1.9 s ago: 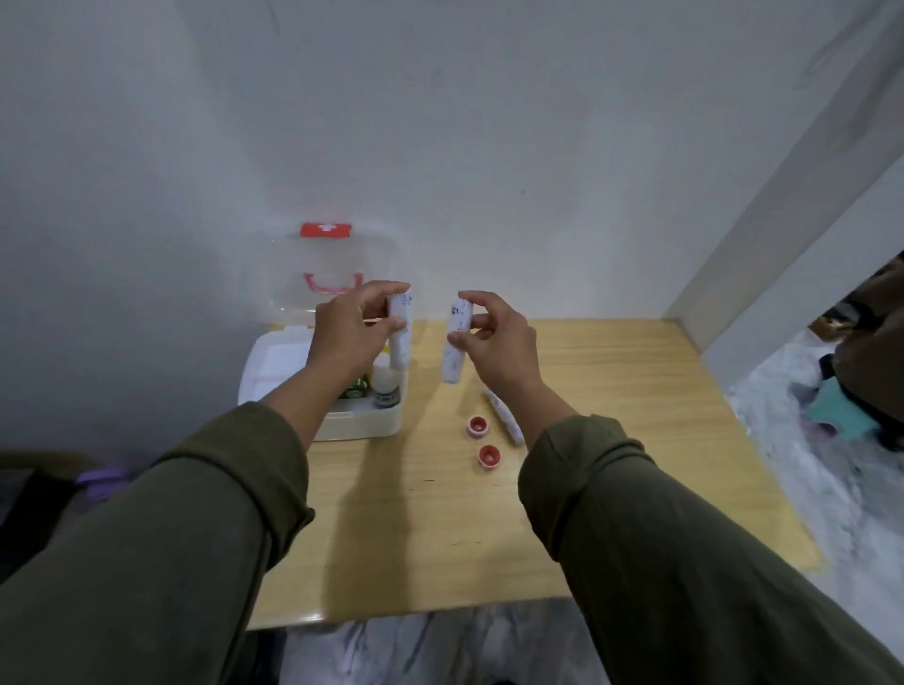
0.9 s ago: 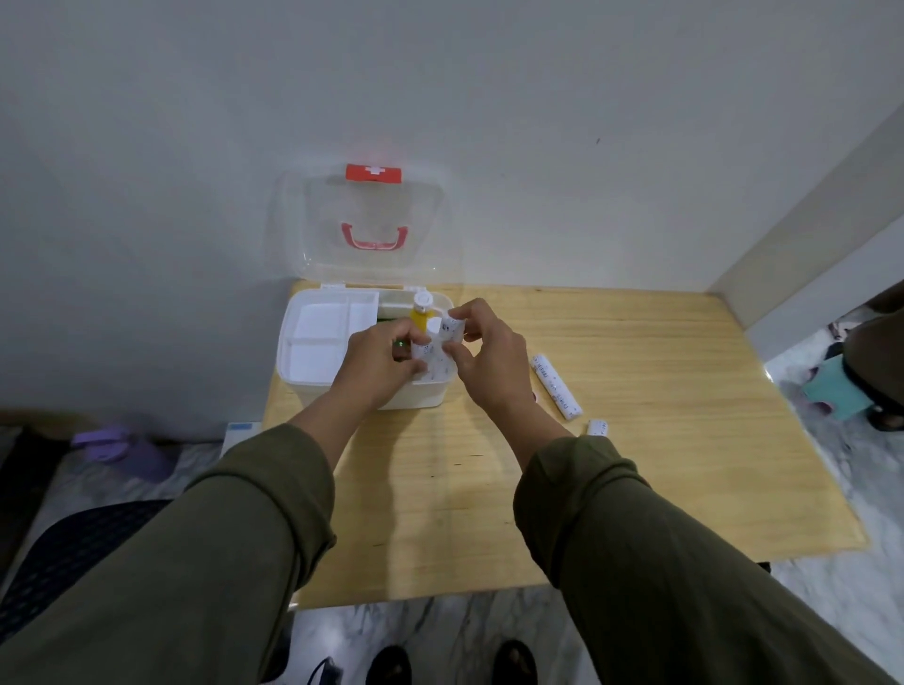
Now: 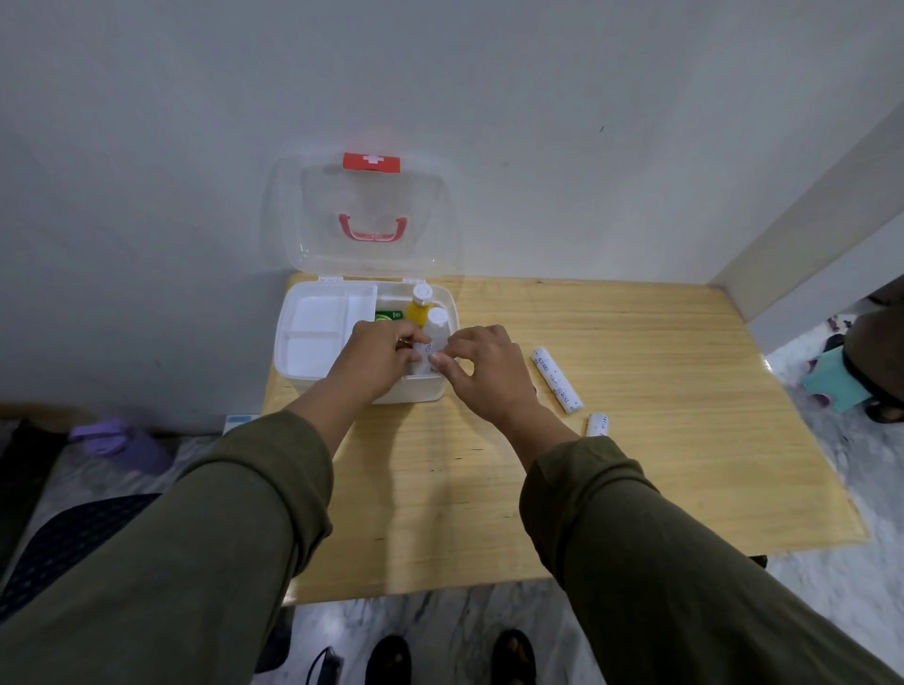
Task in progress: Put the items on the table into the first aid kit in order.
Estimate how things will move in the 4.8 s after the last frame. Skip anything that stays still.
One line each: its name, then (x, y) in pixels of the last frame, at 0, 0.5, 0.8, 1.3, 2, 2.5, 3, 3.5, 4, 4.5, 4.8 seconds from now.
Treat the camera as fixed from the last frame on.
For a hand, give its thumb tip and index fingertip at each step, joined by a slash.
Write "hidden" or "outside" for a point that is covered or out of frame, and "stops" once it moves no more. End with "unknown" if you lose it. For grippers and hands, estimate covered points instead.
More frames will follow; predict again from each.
small red and white tape roll: (523, 392) (523, 392) (523, 392) (523, 392) (524, 393) (519, 398) (538, 356) (350, 278) (292, 294) (305, 298) (306, 303)
small red and white tape roll: (542, 425) (542, 425) (542, 425) (542, 425) (541, 425) (545, 427) (574, 372) (437, 281) (331, 302) (326, 315) (327, 318)
left hand: (415, 351)/(427, 342) (405, 346)/(432, 323) (437, 316)/(455, 279) (523, 397)/(532, 356) (528, 404)/(537, 384) (523, 411)/(525, 394) (550, 369)/(547, 334) (355, 300)/(352, 263) (294, 301)/(294, 270) (308, 307)/(309, 266) (307, 305)/(310, 271)
right hand: (433, 354)/(439, 355) (451, 352)/(454, 323) (503, 359)/(517, 308) (544, 428)/(543, 394) (540, 437)/(539, 424) (541, 431)/(541, 422) (570, 382)/(572, 357) (430, 290)/(436, 263) (322, 306)/(338, 284) (316, 319)/(332, 296) (316, 326)/(332, 298)

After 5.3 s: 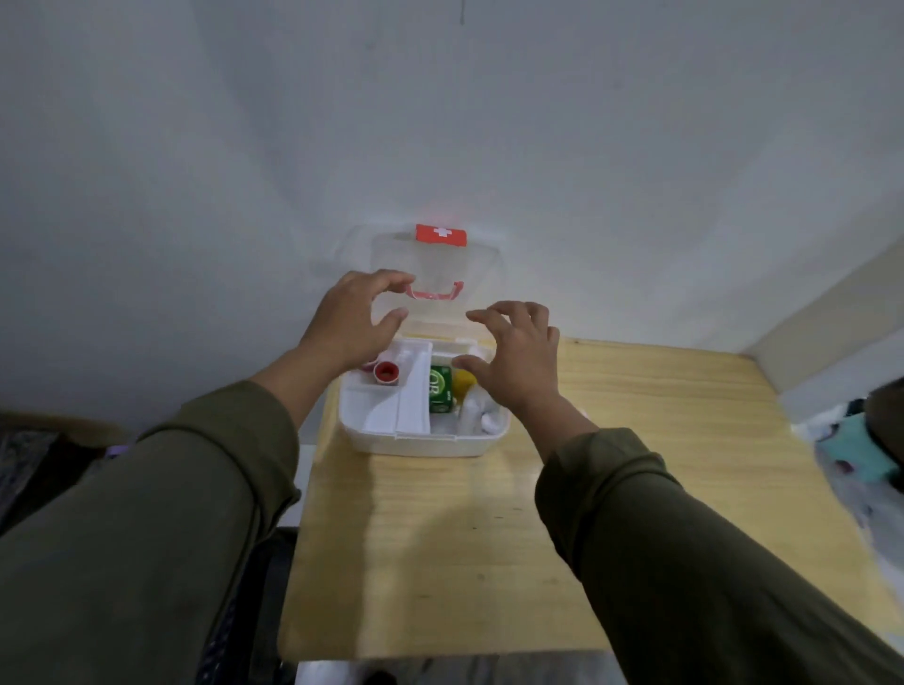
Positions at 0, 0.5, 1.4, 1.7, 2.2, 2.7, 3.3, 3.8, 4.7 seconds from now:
long white wrapped bandage roll: (597, 442) (597, 442) (608, 446) (611, 455) (612, 431) (405, 393) (330, 366) (392, 362) (418, 383)
short white wrapped bandage roll: (638, 497) (638, 497) (640, 500) (650, 496) (646, 447) (469, 401) (373, 401) stops
left hand: (405, 308)/(411, 274) (620, 412)/(616, 363) (630, 486)/(603, 400) (631, 496)/(602, 402) (633, 474)/(618, 380) (429, 448)/(413, 347) (351, 415)/(335, 313) (414, 407)/(396, 305) (420, 356)/(385, 295)
right hand: (456, 353)/(470, 307) (634, 461)/(651, 415) (638, 518)/(642, 478) (649, 514)/(653, 473) (644, 471)/(650, 428) (462, 426)/(477, 374) (363, 422)/(381, 374) (440, 371)/(449, 335) (481, 364)/(502, 327)

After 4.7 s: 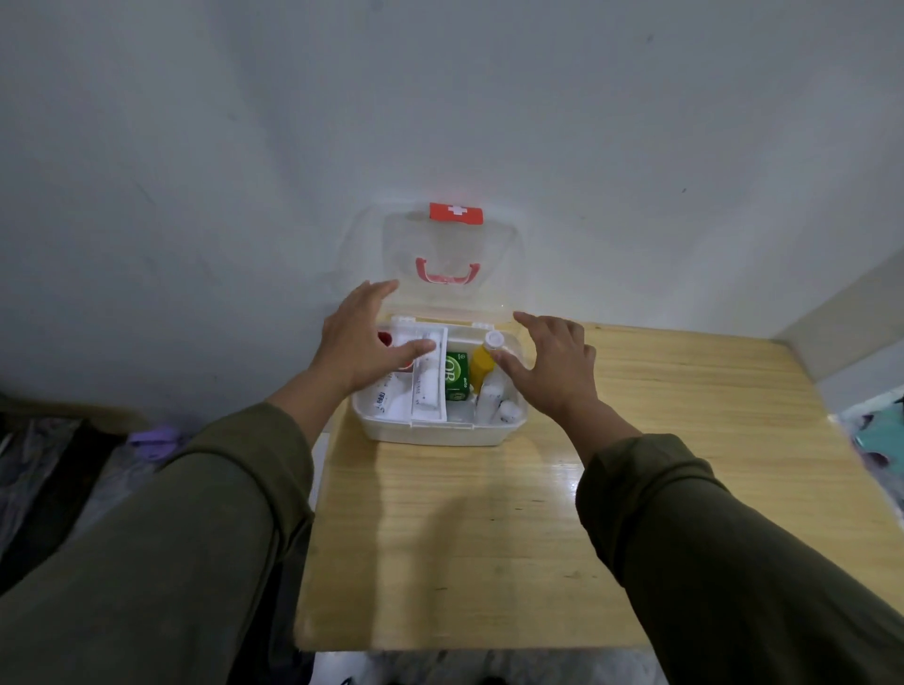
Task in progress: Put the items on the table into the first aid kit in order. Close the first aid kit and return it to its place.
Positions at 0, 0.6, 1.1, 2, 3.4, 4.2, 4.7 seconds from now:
first aid kit with clear lid and red latch: (441, 362) (441, 362) (447, 356) (442, 394) (441, 395) (440, 386) (444, 369)
left hand: (433, 341)/(395, 277) (397, 250)/(369, 231) (371, 226)/(364, 224) (366, 380)/(353, 366) (390, 403)/(370, 359) (391, 413)/(379, 364) (401, 394)/(382, 336)
right hand: (496, 349)/(519, 309) (494, 275)/(518, 254) (512, 254)/(548, 214) (490, 425)/(536, 372) (468, 423)/(496, 370) (445, 424)/(472, 367) (468, 407)/(484, 345)

